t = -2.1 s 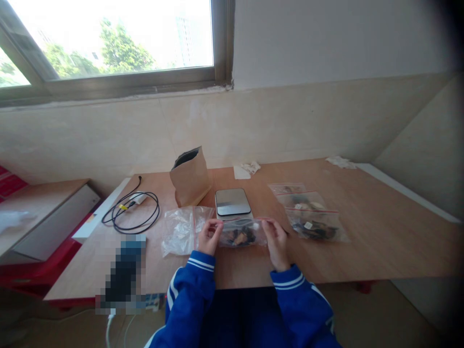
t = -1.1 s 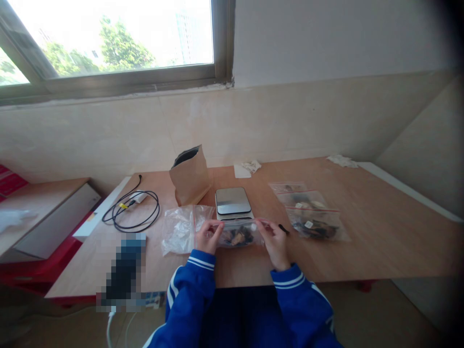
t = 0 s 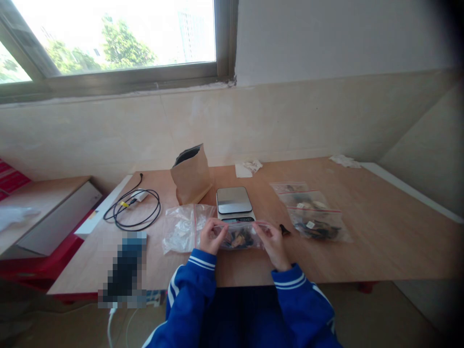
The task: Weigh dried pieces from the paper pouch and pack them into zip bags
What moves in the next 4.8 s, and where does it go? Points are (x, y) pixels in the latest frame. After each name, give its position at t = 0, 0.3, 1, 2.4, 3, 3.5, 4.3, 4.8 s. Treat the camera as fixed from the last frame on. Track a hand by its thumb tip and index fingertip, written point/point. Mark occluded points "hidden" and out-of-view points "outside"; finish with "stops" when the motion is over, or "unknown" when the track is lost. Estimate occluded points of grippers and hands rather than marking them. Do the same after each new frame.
left hand: (227, 227)/(225, 226) (227, 227)/(225, 227) (230, 229)/(229, 230) (234, 232)/(233, 232) (237, 235)/(235, 232) (237, 234)/(235, 233) stops
right hand: (255, 225)/(254, 224) (255, 226)/(253, 225) (249, 228)/(248, 225) (247, 233)/(247, 235) (246, 234)/(245, 233) (245, 233)/(244, 235) stops

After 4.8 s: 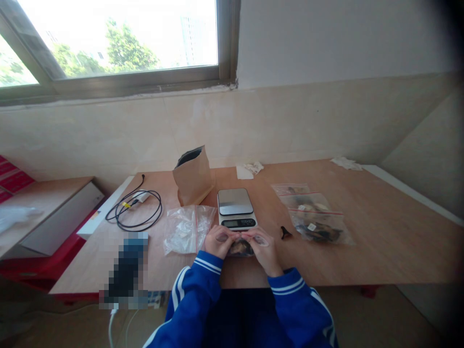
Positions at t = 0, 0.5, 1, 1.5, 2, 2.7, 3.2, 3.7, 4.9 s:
clear zip bag filled with dried pieces: (240, 246) (239, 243) (239, 244) (243, 243) (325, 237) (327, 226) (321, 228) stops
brown paper pouch with red label: (194, 178) (194, 178) (194, 178) (194, 178) (194, 178) (194, 178) (194, 178) (200, 184) (214, 208)
small dark dried piece: (286, 233) (286, 233) (286, 233) (286, 233) (286, 233) (286, 233) (264, 215) (246, 201) (233, 192)
left hand: (239, 235)/(236, 237) (220, 224)/(231, 233) (214, 222)/(226, 232) (208, 222)/(229, 235) (211, 221)/(230, 237) (210, 223)/(228, 240) (193, 204)/(166, 197) (190, 207)/(187, 201) (191, 207)/(190, 202)
right hand: (245, 235)/(242, 236) (253, 229)/(248, 229) (261, 227)/(253, 230) (274, 223)/(262, 232) (352, 216)/(345, 228) (308, 209)/(317, 209) (278, 234)/(274, 228) (245, 204)/(241, 199) unknown

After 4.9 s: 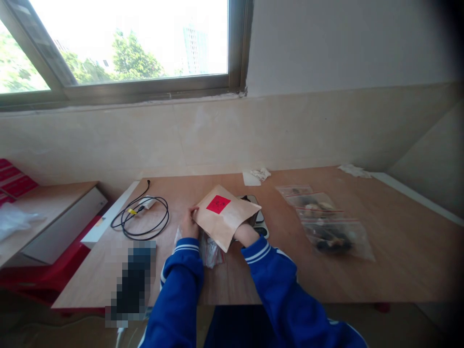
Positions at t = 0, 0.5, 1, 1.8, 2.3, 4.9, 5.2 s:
brown paper pouch with red label: (223, 216) (221, 218) (218, 215) (210, 195) (207, 190) (216, 215) (216, 213)

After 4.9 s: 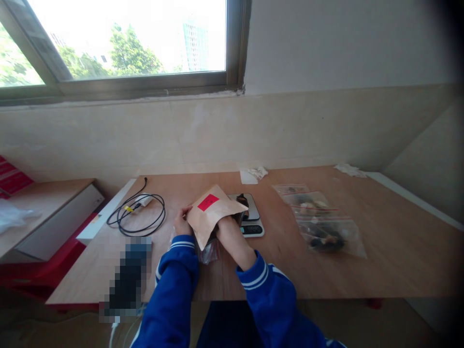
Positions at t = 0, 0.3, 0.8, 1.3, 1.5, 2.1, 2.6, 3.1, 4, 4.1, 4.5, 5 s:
brown paper pouch with red label: (212, 213) (212, 212) (213, 211) (207, 193) (204, 188) stops
brown and black dried piece: (245, 214) (245, 214) (245, 214) (245, 214) (245, 214) (245, 214) (256, 210) (252, 208) (236, 209) (234, 208) (229, 209) (230, 207)
brown and black dried piece: hidden hidden (225, 214) (241, 200) (229, 202) (231, 202) (243, 208) stops
right hand: (213, 219)/(204, 212) (218, 225)/(211, 225) (236, 224)/(226, 230) (248, 210)/(247, 208) (237, 208)/(234, 208) (242, 203)/(240, 201) (263, 212)/(261, 209) (258, 207)/(257, 205) (239, 212)/(235, 211) (238, 210)/(234, 210) (235, 207)/(228, 207) (241, 206)/(234, 205)

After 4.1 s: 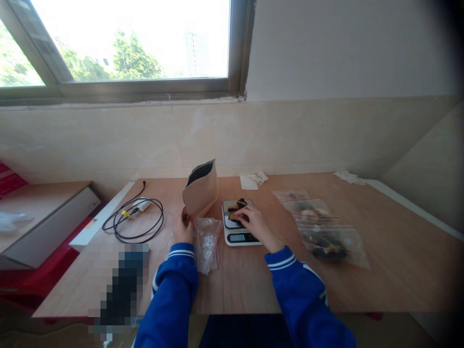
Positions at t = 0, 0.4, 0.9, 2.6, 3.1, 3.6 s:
brown paper pouch with red label: (200, 190) (201, 192) (201, 192) (209, 220) (207, 215) (203, 206)
left hand: (192, 217)/(186, 209) (191, 218)/(186, 209) (192, 218)/(187, 210) (180, 217)/(181, 210) (182, 216)/(181, 212) (179, 221)/(178, 213)

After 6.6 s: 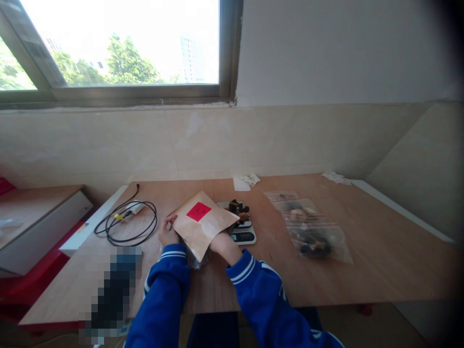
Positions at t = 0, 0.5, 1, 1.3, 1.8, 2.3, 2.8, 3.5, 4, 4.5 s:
brown paper pouch with red label: (202, 222) (201, 219) (197, 206) (199, 201) (189, 191) stops
tan and black dried piece: hidden hidden (224, 209) (229, 222) stops
left hand: (177, 220)/(177, 217) (176, 219)/(177, 217) (177, 224)/(176, 216) (177, 222)/(176, 216) (179, 217)/(176, 217) (179, 216)/(177, 217) (176, 217)/(169, 212) (173, 223)/(170, 220) (195, 250)/(198, 242) (196, 256)/(198, 249)

